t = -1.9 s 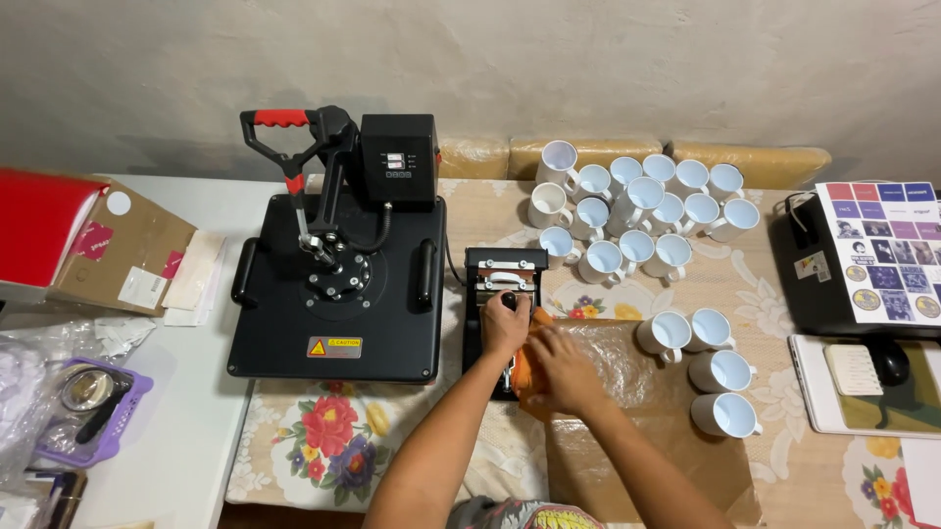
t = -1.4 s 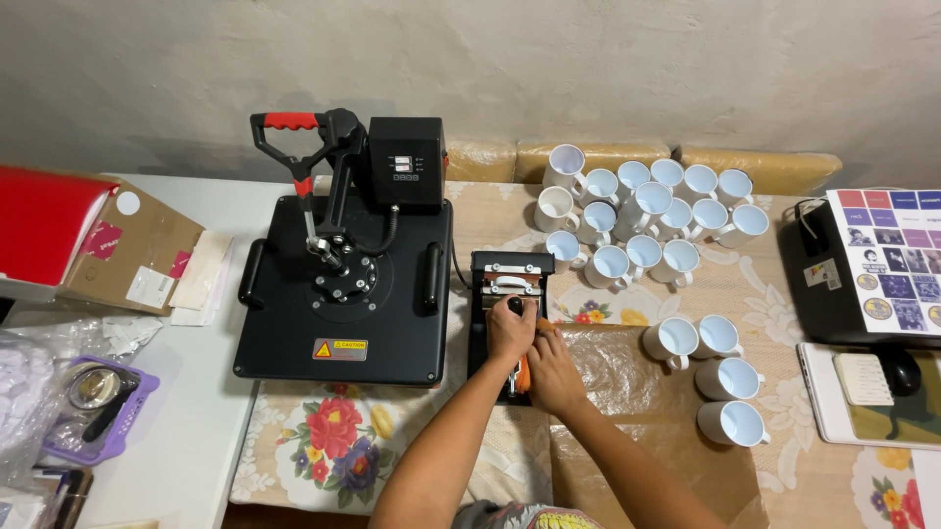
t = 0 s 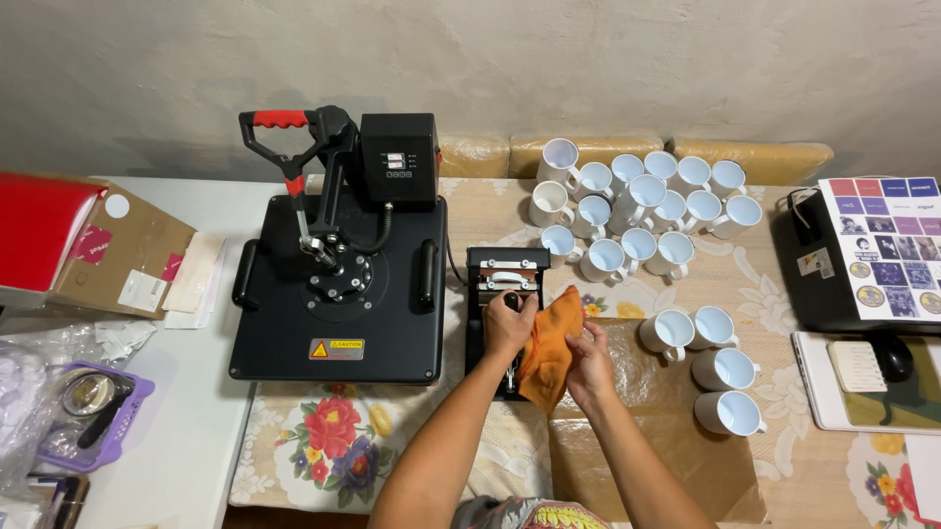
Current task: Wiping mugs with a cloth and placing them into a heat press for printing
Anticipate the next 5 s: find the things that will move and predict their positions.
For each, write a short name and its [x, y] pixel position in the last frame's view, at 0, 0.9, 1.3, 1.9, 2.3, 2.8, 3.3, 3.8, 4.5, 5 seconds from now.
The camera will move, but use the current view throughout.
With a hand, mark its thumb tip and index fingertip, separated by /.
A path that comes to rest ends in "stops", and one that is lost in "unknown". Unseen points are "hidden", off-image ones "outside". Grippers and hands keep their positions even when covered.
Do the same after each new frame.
orange cloth: [550, 350] [537, 361] [546, 369] [533, 364] [535, 358] [538, 365] [537, 368] [537, 365] [522, 370] [521, 371]
left hand: [533, 295]/[520, 313] [550, 307]/[538, 293] [538, 293]/[523, 289] [528, 289]/[520, 291] [528, 287]/[521, 294] [528, 286]/[522, 294] [527, 287]/[522, 295] [527, 287]/[521, 297] [530, 286]/[525, 299] [529, 281]/[526, 313]
right hand: [565, 339]/[584, 324] [534, 334]/[539, 331] [552, 340]/[555, 341] [531, 396]/[525, 337] [528, 381]/[532, 339] [536, 386]/[541, 322] [536, 388]/[538, 325] [537, 384]/[535, 320] [527, 375]/[527, 356] [528, 380]/[526, 355]

